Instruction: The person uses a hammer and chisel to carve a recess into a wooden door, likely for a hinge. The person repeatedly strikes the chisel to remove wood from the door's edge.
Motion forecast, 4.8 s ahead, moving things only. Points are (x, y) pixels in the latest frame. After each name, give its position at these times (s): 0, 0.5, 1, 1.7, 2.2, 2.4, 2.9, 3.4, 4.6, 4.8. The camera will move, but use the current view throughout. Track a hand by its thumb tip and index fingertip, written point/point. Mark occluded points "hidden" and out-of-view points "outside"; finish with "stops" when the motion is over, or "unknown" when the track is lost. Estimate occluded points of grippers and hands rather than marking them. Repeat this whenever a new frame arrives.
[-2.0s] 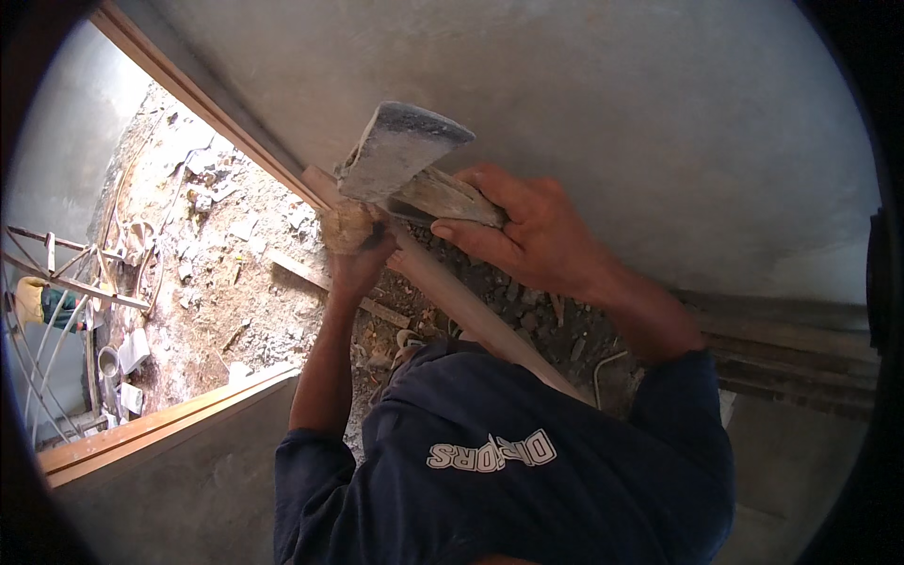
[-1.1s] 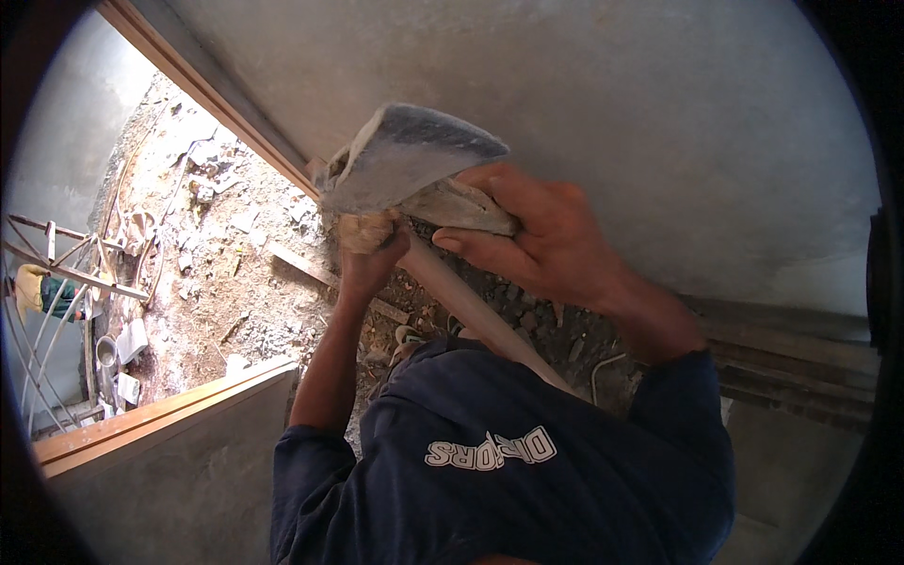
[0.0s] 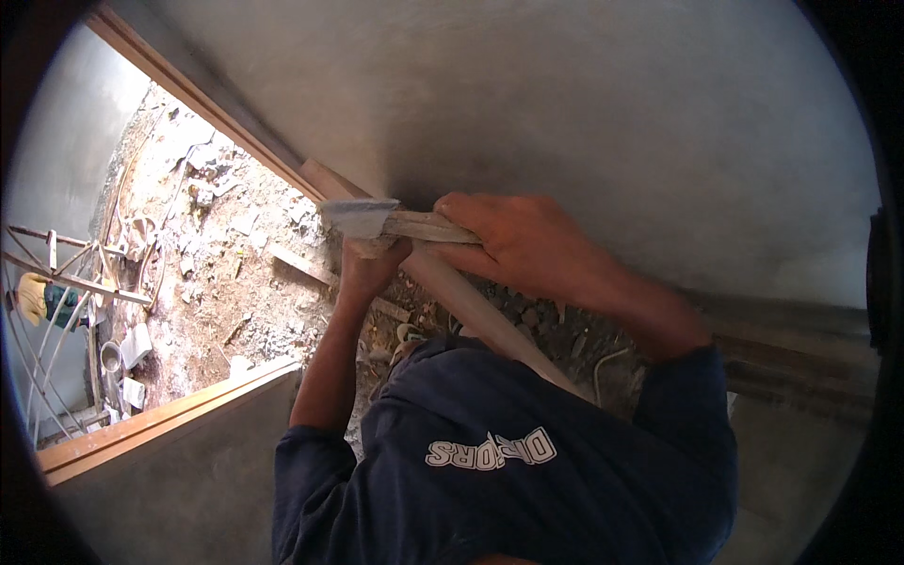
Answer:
hatchet with wooden handle: (403, 225) (422, 183) (417, 197) (411, 198) (416, 216) (419, 225) (429, 223) (534, 229) (518, 356) (505, 344)
chisel with mushroomed wooden handle: (371, 247) (366, 238) (372, 244) (360, 237) (366, 241) (368, 251) (383, 267) (428, 290) (421, 283) (421, 284)
left hand: (406, 242)/(397, 222) (400, 239)/(393, 229) (406, 243)/(399, 232) (395, 238)/(389, 227) (402, 240)/(395, 229) (402, 246)/(393, 228) (412, 263)/(405, 240) (448, 316)/(454, 287) (448, 293)/(438, 279) (445, 298)/(436, 282)
right hand: (444, 257)/(448, 219) (448, 242)/(449, 194) (443, 252)/(445, 206) (438, 252)/(439, 202) unknown

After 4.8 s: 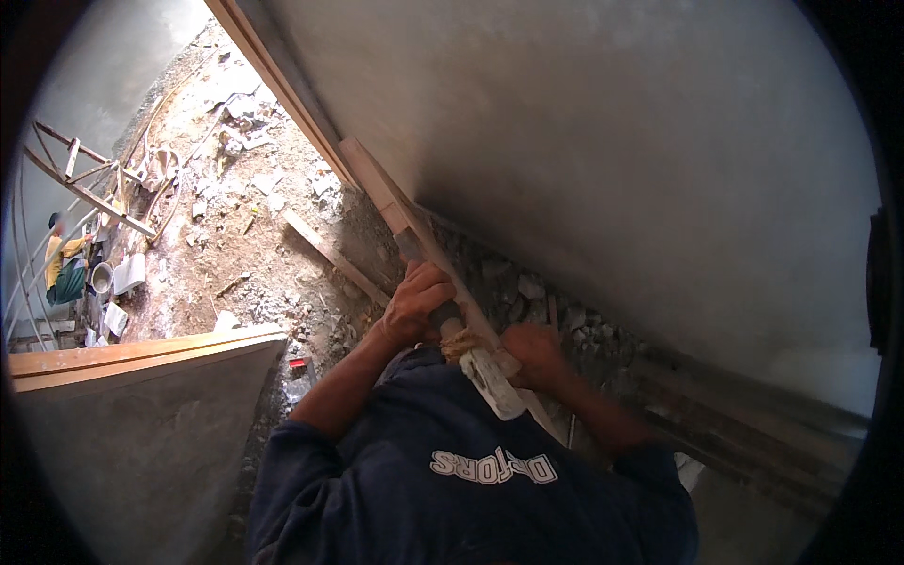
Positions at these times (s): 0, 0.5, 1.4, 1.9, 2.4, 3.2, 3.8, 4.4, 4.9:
hatchet with wooden handle: (501, 373) (500, 378) (494, 378) (482, 373) (507, 405) (501, 400) (496, 410) (487, 388) (487, 395)
chisel with mushroomed wooden handle: (435, 294) (431, 300) (419, 308) (416, 306) (419, 304) (416, 303) stops
left hand: (455, 313)/(451, 296) (458, 319)/(451, 301) (443, 319)/(437, 306) (441, 325)/(435, 310) (444, 327)/(439, 309) (441, 322)/(434, 306) (437, 317)/(430, 306) (434, 309)/(425, 298) (437, 321)/(425, 306)
right hand: (496, 368)/(500, 346) (493, 374)/(499, 347) (490, 379)/(489, 353) (483, 375)/(480, 350) (487, 386)/(483, 369) (484, 375)/(485, 365) (477, 395)/(484, 383) (479, 379)/(475, 365) (475, 391)/(476, 370)

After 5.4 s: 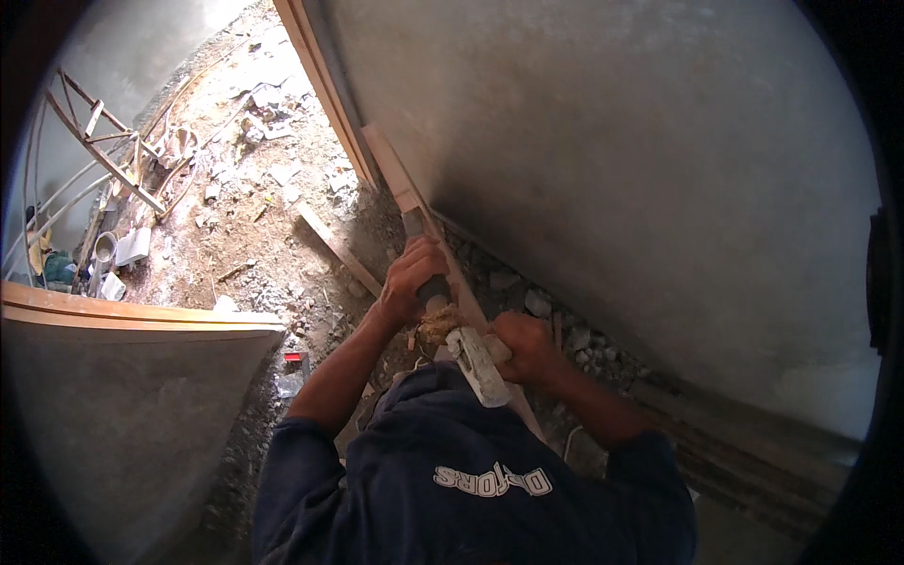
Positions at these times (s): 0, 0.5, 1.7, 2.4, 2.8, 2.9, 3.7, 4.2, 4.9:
hatchet with wooden handle: (489, 356) (510, 402) (500, 387) (480, 364) (501, 388) (509, 398) (486, 374) (477, 357) (498, 388)
right hand: (482, 355)/(491, 338) (487, 379)/(491, 358) (484, 371)/(487, 348) (484, 366)/(486, 346) (481, 378)/(492, 358) (484, 375)/(490, 354) (480, 371)/(485, 353) (482, 363)/(484, 343) (484, 366)/(482, 343)

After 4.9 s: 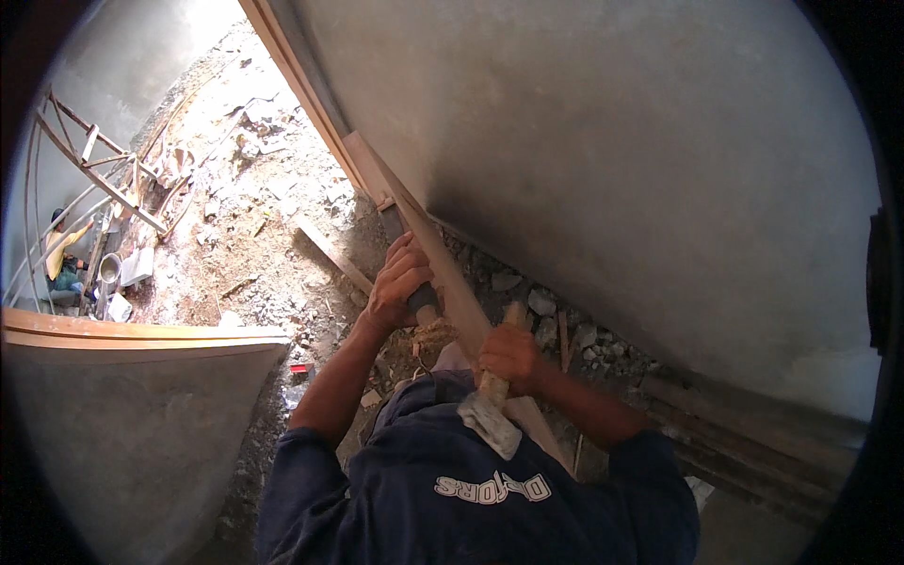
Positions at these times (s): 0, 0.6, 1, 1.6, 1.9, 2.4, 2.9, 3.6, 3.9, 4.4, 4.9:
hatchet with wooden handle: (493, 393) (464, 355) (485, 371) (493, 378) (495, 381) (491, 387) (489, 391) (478, 377) (480, 376) (486, 393) (475, 371)
chisel with mushroomed wooden handle: (412, 275) (407, 271) (326, 216) (410, 277) (412, 284) (419, 286) (414, 284) (412, 286) (418, 284) (408, 285) (407, 278)
left hand: (438, 288)/(429, 277) (435, 281)/(425, 268) (358, 202)/(351, 197) (438, 294)/(427, 272) (434, 308)/(430, 285) (432, 315)/(434, 288) (431, 314)/(429, 290) (434, 312)/(428, 291) (430, 309)/(428, 283) (429, 317)/(425, 290) (432, 310)/(425, 285)
right hand: (478, 370)/(474, 347) (470, 358)/(475, 341) (471, 370)/(480, 353) (478, 374)/(490, 361) (478, 376)/(491, 365) (470, 379)/(477, 358) (465, 369)/(482, 368) (464, 371)/(472, 359) (470, 367)/(480, 358) (463, 372)/(477, 371) (468, 371)/(475, 363)

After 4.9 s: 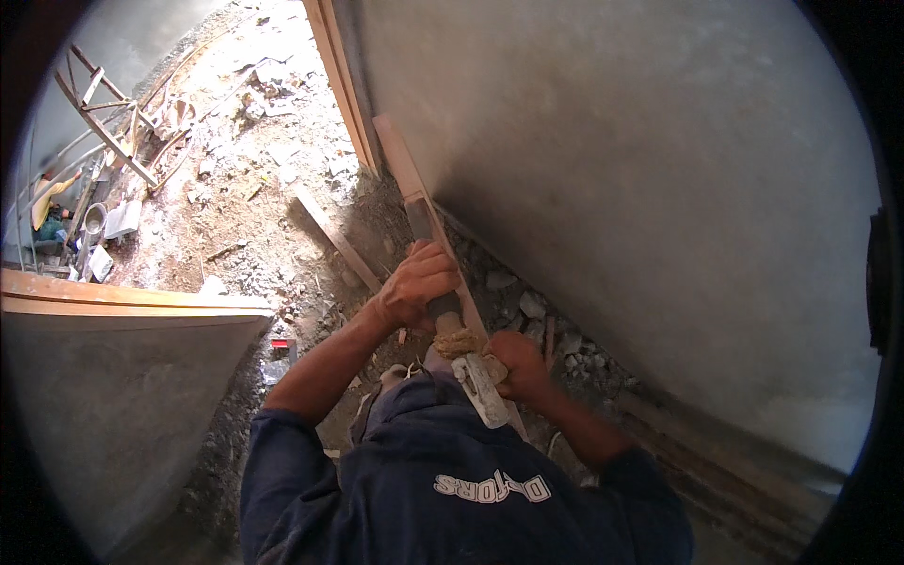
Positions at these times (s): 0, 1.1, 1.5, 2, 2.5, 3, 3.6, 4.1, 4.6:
hatchet with wooden handle: (489, 379) (499, 393) (499, 385) (547, 358) (540, 361) (548, 350) (542, 343) (603, 103) (479, 120)
chisel with mushroomed wooden handle: (436, 278) (437, 275) (435, 276) (343, 128) (412, 235) (371, 154) (389, 155) (400, 149) (401, 179)
left hand: (457, 313)/(456, 288) (448, 317)/(455, 288) (453, 304)/(453, 282) (356, 115)/(352, 116) (443, 219)/(430, 206) (402, 155)/(395, 148) (420, 156)/(414, 149) (432, 153)/(423, 151) (441, 185)/(430, 175)
right hand: (480, 378)/(490, 371) (482, 372)/(492, 359) (483, 376)/(490, 359) (519, 343)/(528, 344) (514, 347)/(523, 348) (522, 338)/(530, 340) (520, 336)/(526, 330) (559, 148)/(556, 120) (482, 146)/(500, 127)

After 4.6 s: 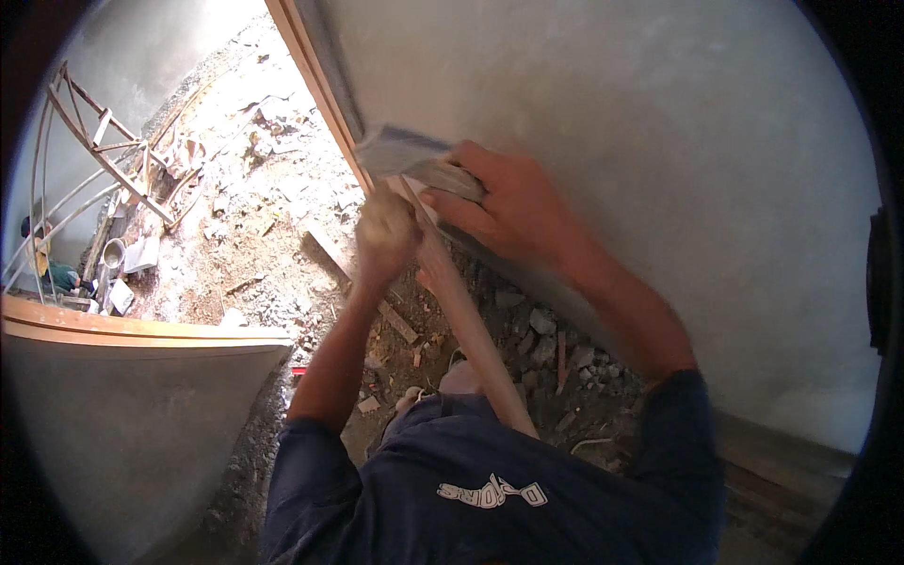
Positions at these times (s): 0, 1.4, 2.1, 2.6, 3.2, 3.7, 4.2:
hatchet with wooden handle: (435, 169) (491, 289) (420, 116) (384, 82) (376, 103) (372, 112) (392, 91)
chisel with mushroomed wooden handle: (388, 219) (372, 175) (372, 178) (371, 183) (370, 188) stops
left hand: (423, 221)/(414, 213) (348, 137)/(372, 142) (378, 143)/(375, 152) (376, 153)/(374, 161) (376, 161)/(369, 166) stops
right hand: (437, 194)/(457, 172) (463, 314)/(486, 298) (400, 134)/(420, 111) (355, 108)/(362, 90) (359, 122)/(365, 97) (352, 117)/(368, 102) (356, 109)/(372, 102)

